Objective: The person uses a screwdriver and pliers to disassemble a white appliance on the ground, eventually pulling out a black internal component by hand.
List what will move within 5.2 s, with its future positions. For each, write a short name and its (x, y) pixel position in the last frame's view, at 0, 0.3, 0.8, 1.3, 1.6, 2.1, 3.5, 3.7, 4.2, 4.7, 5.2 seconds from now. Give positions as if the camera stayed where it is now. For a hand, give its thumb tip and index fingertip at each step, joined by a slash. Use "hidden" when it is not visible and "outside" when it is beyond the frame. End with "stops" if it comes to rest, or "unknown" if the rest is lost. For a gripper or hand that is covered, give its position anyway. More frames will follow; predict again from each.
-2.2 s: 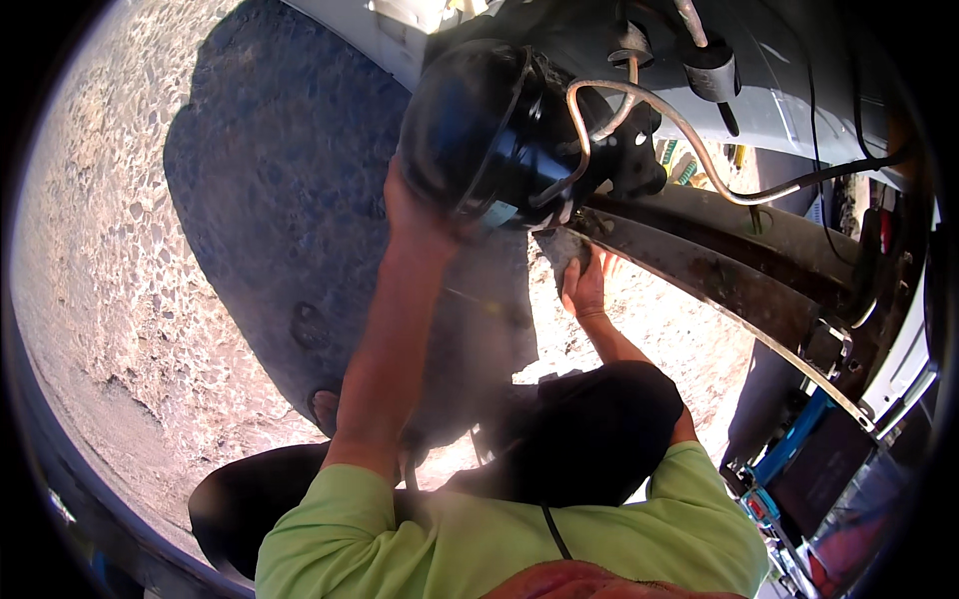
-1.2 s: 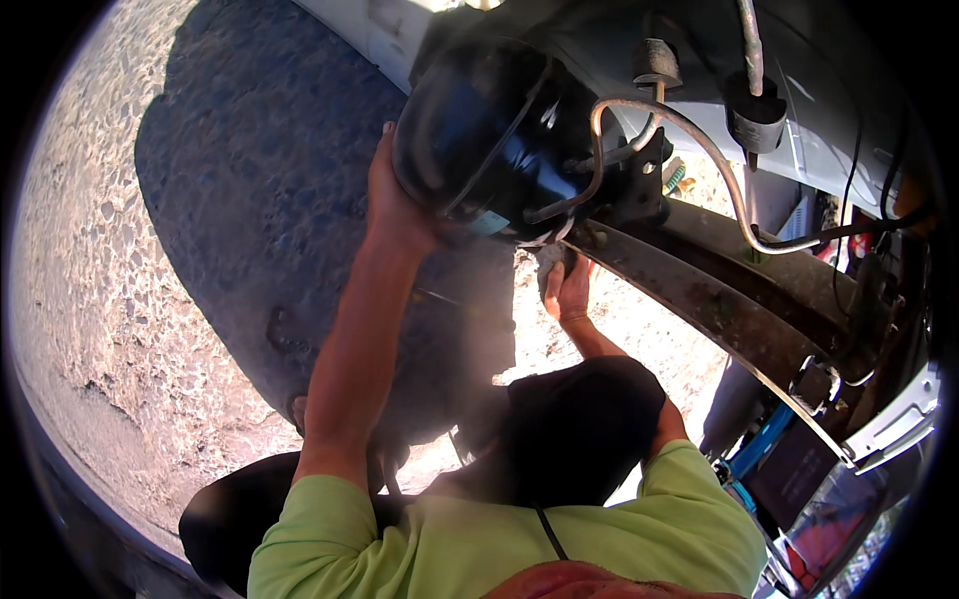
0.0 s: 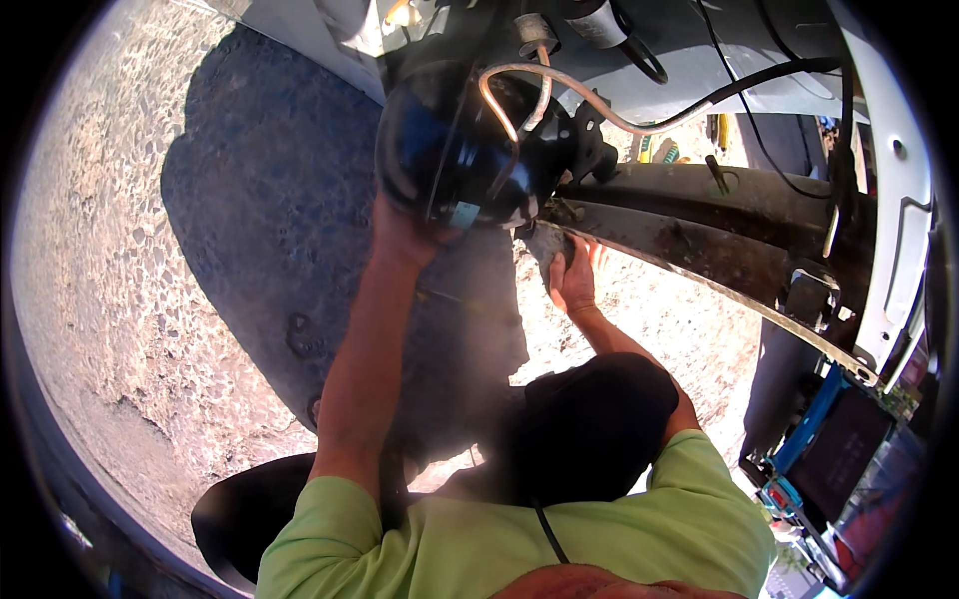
screwdriver with black and yellow handle: (481, 307) (481, 307) hidden hidden hidden (501, 324) (400, 328) (398, 324) (400, 311) (381, 302) (356, 288)
gray stone: (548, 247) (545, 247) (544, 247) (539, 238) (537, 233) (532, 230) (565, 222) (572, 225) (545, 226) (541, 214) (527, 209)
left hand: (398, 158)/(442, 151) (425, 208)/(436, 209) (508, 274)/(501, 240) (509, 279)/(499, 221) (494, 282)/(500, 227) (492, 325)/(494, 312) (396, 343)/(410, 319) (392, 342)/(406, 316) (398, 329)/(410, 304) (367, 283)/(371, 258) (346, 256)/(338, 234)
right hand: (555, 257)/(570, 230) (553, 257)/(566, 233) (554, 257)/(564, 231) (556, 255)/(569, 229) (556, 254)/(568, 229) (554, 251)/(565, 229) (567, 229)/(569, 214) (569, 227)/(570, 216) (556, 216)/(555, 206) (557, 219)/(562, 210) (544, 227)/(550, 216)

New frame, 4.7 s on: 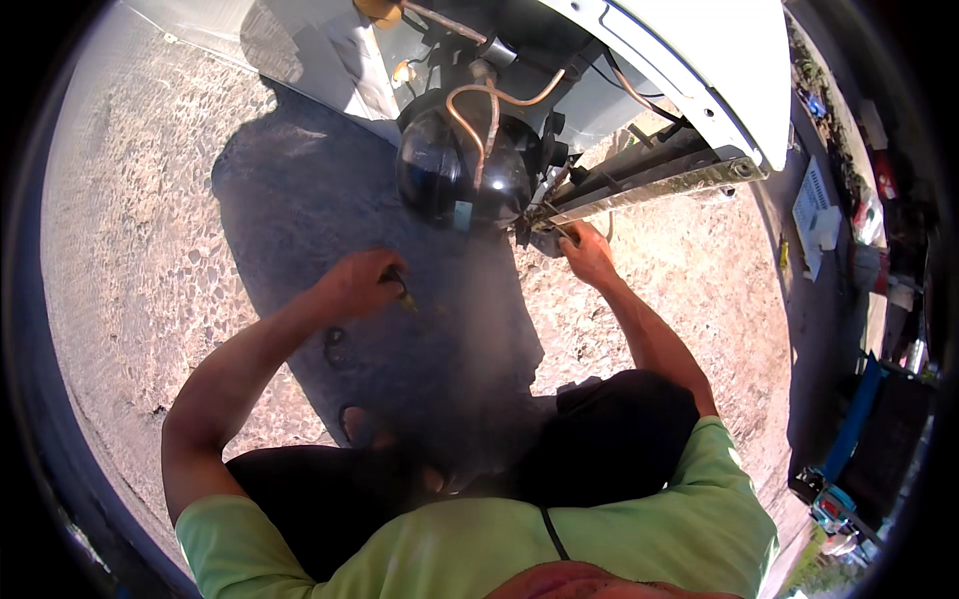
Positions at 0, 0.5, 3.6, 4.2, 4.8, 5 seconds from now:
black compressor with copper tubes: (468, 165) (468, 165) (468, 165) (468, 165) (468, 165) (503, 136)
screwdriver with black and yellow handle: (405, 298) (384, 292) (401, 276) stops
gray stone: (551, 240) (537, 234) (621, 92) hidden hidden hidden
left hand: (395, 289)/(399, 270) (378, 272)/(372, 256) unknown
right hand: (562, 238)/(568, 231) (550, 244)/(555, 236) (721, 99)/(740, 27) (756, 260)/(772, 212) (514, 190)/(495, 209) (516, 186)/(485, 199)

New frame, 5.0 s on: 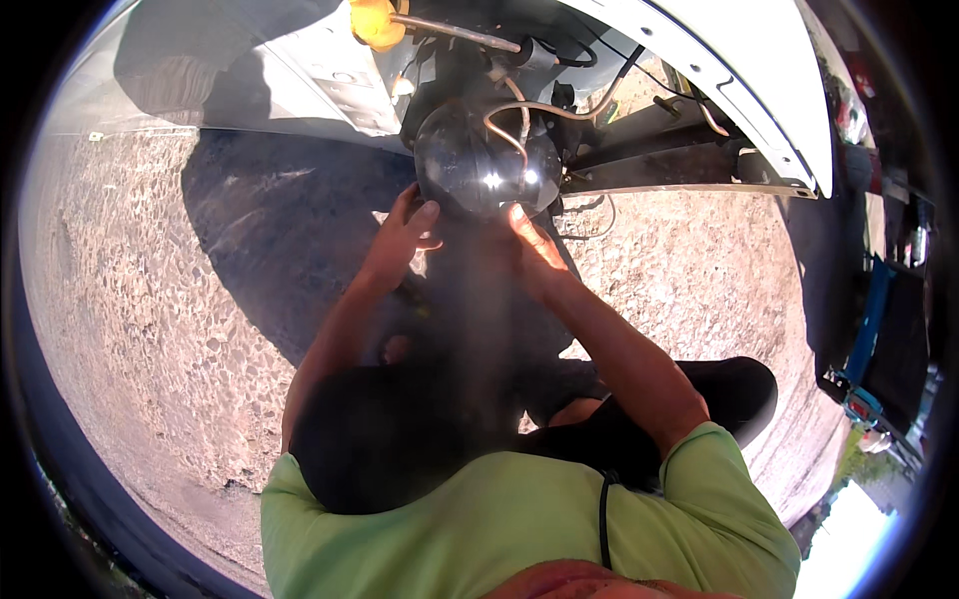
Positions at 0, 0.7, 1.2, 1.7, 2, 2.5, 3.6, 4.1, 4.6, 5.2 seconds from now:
screwdriver with black and yellow handle: (421, 310) (421, 310) (421, 310) (421, 310) (421, 310) (421, 310) hidden (345, 264) (367, 269) (351, 277)
left hand: (430, 204)/(419, 177) (405, 170)/(436, 159) (394, 165)/(428, 157) (388, 161)/(427, 158) (394, 175)/(428, 169) (394, 176)/(424, 167) (390, 309)/(396, 290) (337, 280)/(336, 260) (358, 285)/(358, 265) (336, 294)/(338, 272)
right hand: (513, 206)/(483, 218) (480, 191)/(460, 190) (454, 192)/(453, 195) (452, 197)/(451, 204) (452, 222)/(467, 224) (444, 212)/(448, 211) (439, 213)/(450, 221) (446, 223)/(454, 217) (439, 221)/(448, 207) (448, 224)/(446, 219)

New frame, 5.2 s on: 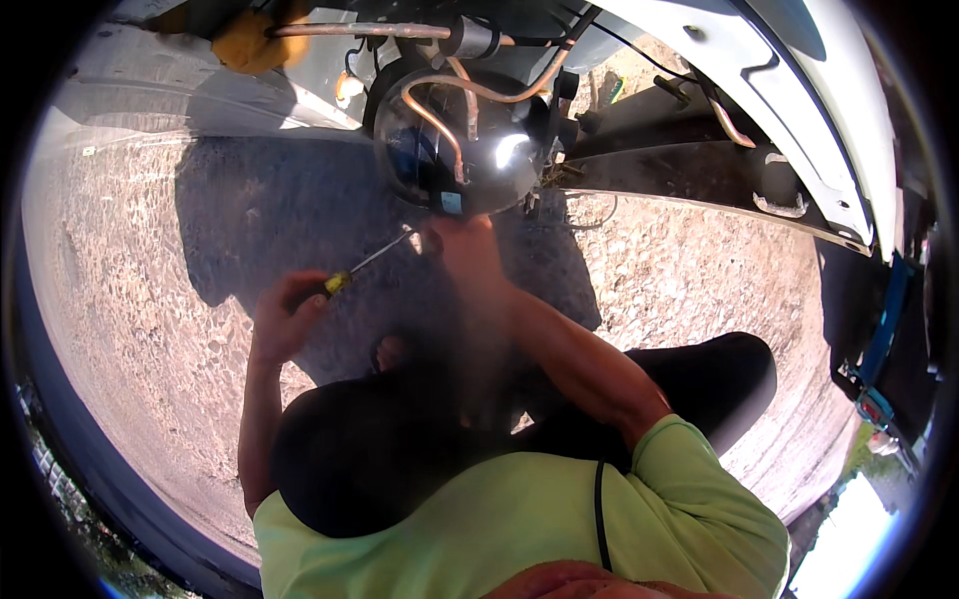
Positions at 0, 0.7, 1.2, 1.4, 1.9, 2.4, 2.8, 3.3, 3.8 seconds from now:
black compressor with copper tubes: (458, 142) (467, 141) (454, 141) (459, 139) (467, 149) (467, 152) (476, 169) stops
screwdriver with black and yellow handle: (337, 282) (502, 227) (417, 254) (400, 263) (416, 277) stops
left hand: (320, 301)/(322, 278) (473, 258)/(481, 231) (396, 276)/(403, 246) (375, 275)/(381, 245) (474, 87)/(449, 26) (468, 76)/(465, 35) (466, 81)/(461, 44) (464, 111)/(455, 49) (400, 96)/(438, 90)
right hand: (434, 222)/(434, 215) (440, 228)/(438, 222) (435, 219)/(435, 212) (440, 217)/(438, 208) (450, 215)/(444, 216) (449, 226)/(453, 216) (462, 242)/(462, 245) (470, 247)/(473, 254) (476, 252)/(482, 251)

